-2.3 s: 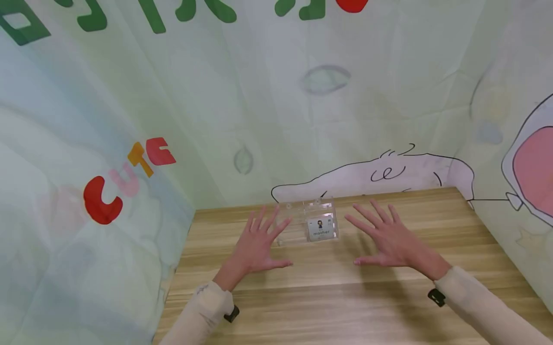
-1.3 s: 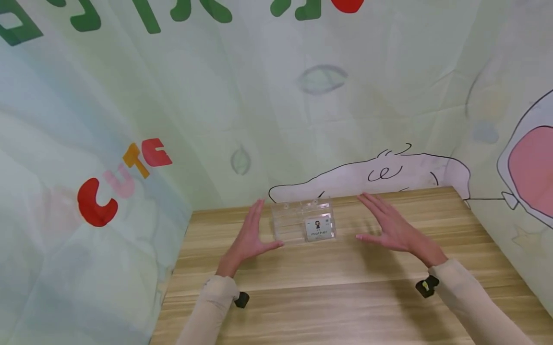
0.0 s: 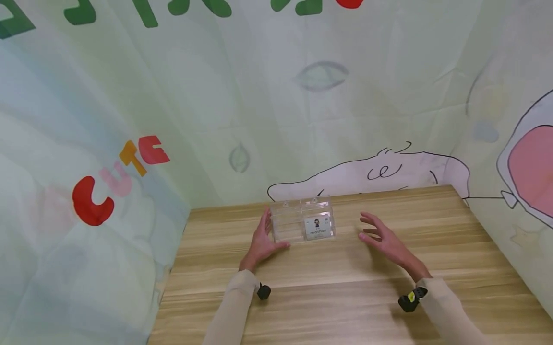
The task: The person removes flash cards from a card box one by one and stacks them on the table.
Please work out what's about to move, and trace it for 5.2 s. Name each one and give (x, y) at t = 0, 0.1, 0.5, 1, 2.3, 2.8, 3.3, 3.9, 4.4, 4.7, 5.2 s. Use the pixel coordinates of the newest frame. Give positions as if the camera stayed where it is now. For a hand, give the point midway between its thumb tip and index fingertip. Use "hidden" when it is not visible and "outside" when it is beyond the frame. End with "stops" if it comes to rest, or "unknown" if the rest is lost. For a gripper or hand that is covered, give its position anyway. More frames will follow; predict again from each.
right hand: (349, 222) (348, 223) (344, 225) (336, 226) (319, 223) (318, 223) (319, 223) (319, 224) (318, 223) (317, 225) (314, 226)

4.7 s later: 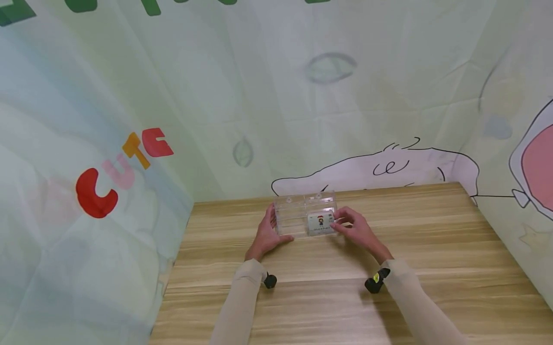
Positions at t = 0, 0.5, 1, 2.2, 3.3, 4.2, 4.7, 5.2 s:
pale blue "mother" flash card: (321, 223) (322, 222) (328, 222) (354, 234) (363, 250) stops
right hand: (321, 222) (318, 222) (322, 217) (347, 226) (355, 243) stops

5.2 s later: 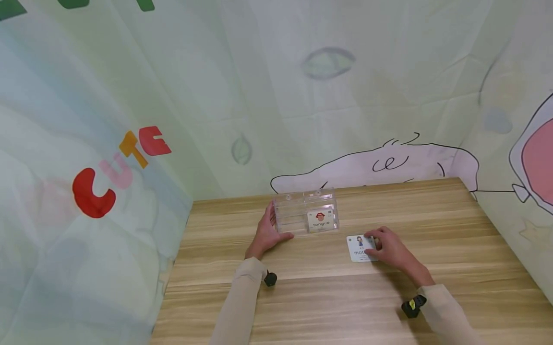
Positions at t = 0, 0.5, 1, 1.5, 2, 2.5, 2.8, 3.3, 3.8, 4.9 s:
right hand: (353, 242) (354, 244) (353, 242) (349, 236) (340, 230) (330, 226) (325, 223) (320, 218) stops

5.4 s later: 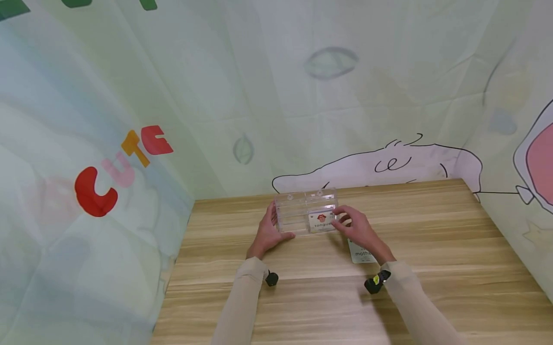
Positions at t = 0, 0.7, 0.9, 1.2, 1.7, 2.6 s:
cream "tongue" flash card: (322, 220) (323, 220) (323, 220) (324, 221) (325, 218) (334, 216)

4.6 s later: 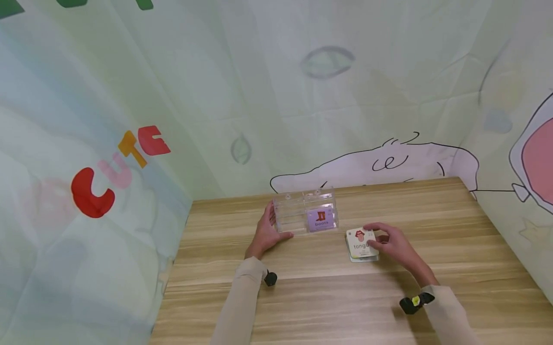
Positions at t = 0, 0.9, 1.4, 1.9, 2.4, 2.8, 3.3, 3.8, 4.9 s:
right hand: (354, 234) (353, 239) (353, 241) (354, 240) (354, 240) (354, 240) (354, 239) (353, 231) (331, 219)

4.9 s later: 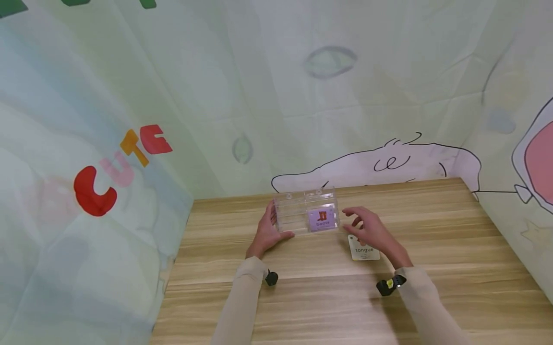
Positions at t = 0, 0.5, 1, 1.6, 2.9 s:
right hand: (332, 219) (325, 217) (322, 216) stops

